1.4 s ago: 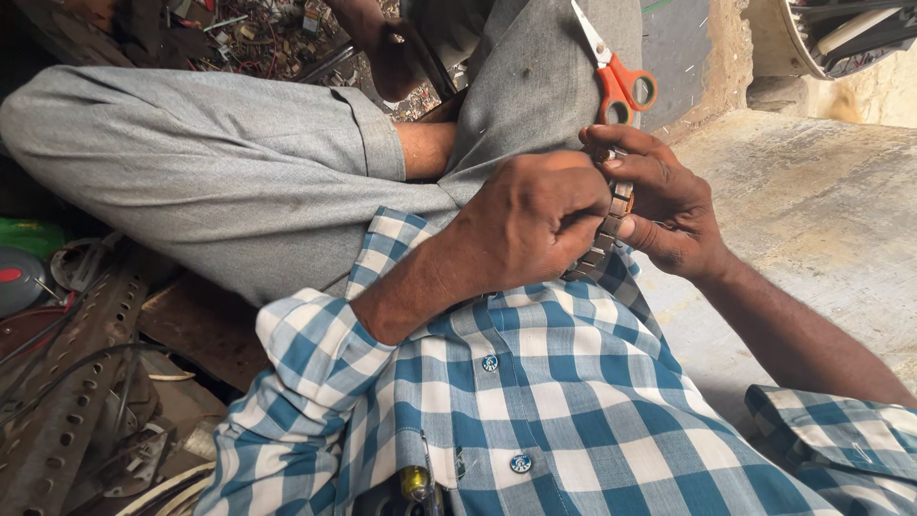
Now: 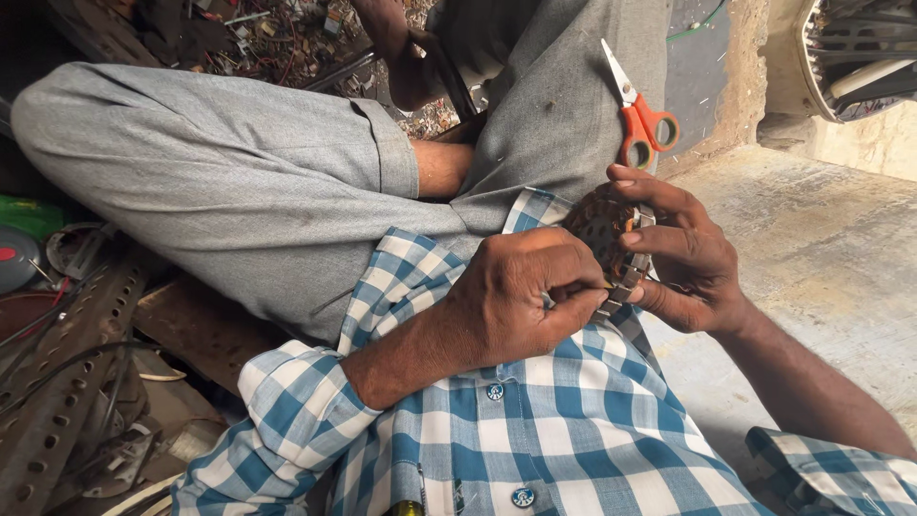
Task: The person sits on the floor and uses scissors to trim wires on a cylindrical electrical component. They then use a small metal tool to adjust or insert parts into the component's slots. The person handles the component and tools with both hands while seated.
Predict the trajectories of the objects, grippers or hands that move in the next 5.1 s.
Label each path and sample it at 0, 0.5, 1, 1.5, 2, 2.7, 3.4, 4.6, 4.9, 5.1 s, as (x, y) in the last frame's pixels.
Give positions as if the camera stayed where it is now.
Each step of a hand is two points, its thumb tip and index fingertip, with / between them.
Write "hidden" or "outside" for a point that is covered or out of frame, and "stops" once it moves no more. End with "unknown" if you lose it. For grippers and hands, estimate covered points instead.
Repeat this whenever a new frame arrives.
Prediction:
round metal motor stator with copper windings: (608, 247) (608, 249) (608, 263) (605, 265) (611, 246) (615, 233) (640, 212) (652, 224) (640, 221) (634, 222)
left hand: (598, 297)/(590, 289) (597, 285)/(591, 278) (595, 284)/(587, 270) (597, 278)/(593, 267) (594, 260)/(593, 241) (589, 256)/(595, 241) (603, 226)/(604, 210) (640, 203)/(643, 188) (626, 220)/(628, 208) (623, 214)/(626, 194)
right hand: (623, 298)/(626, 253) (623, 300)/(625, 254) (623, 298)/(621, 243) (618, 279)/(610, 222) (630, 266)/(629, 208) (626, 265)/(630, 209) (652, 217)/(666, 157) (648, 281)/(677, 208) (649, 280)/(672, 205) (641, 283)/(664, 212)

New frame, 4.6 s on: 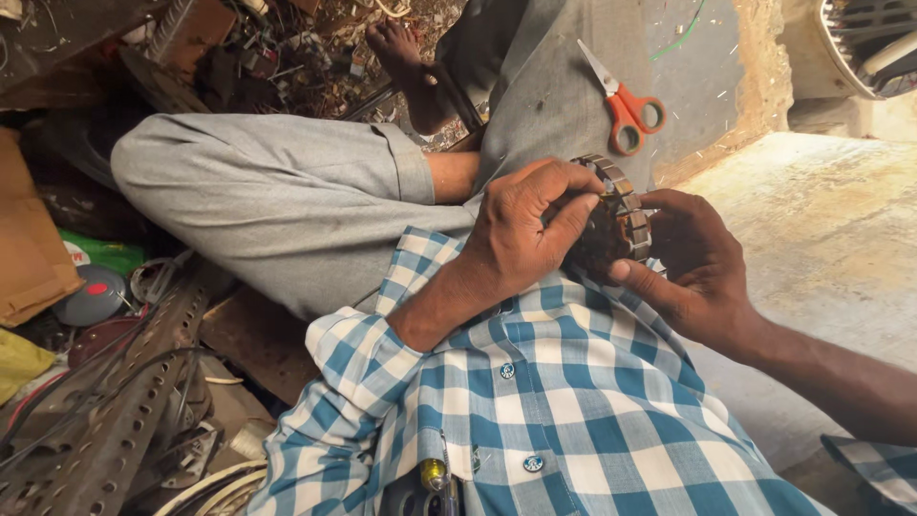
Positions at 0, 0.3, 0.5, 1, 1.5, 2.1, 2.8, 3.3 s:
round metal motor stator with copper windings: (608, 218) (599, 217) (595, 218) (591, 220) (588, 223) (596, 231) stops
left hand: (589, 199)/(589, 185) (583, 216)/(584, 205) (582, 211)/(583, 193) (588, 219)/(588, 208) (589, 225)/(590, 212) (594, 226)/(592, 217) (595, 235)/(592, 224) (595, 234)/(595, 223)
right hand: (617, 273)/(635, 202) (617, 271)/(630, 200) (609, 275)/(623, 207) (609, 274)/(622, 208) (606, 281)/(622, 216) (605, 293)/(626, 217) (598, 302)/(622, 217) (600, 308)/(629, 234)

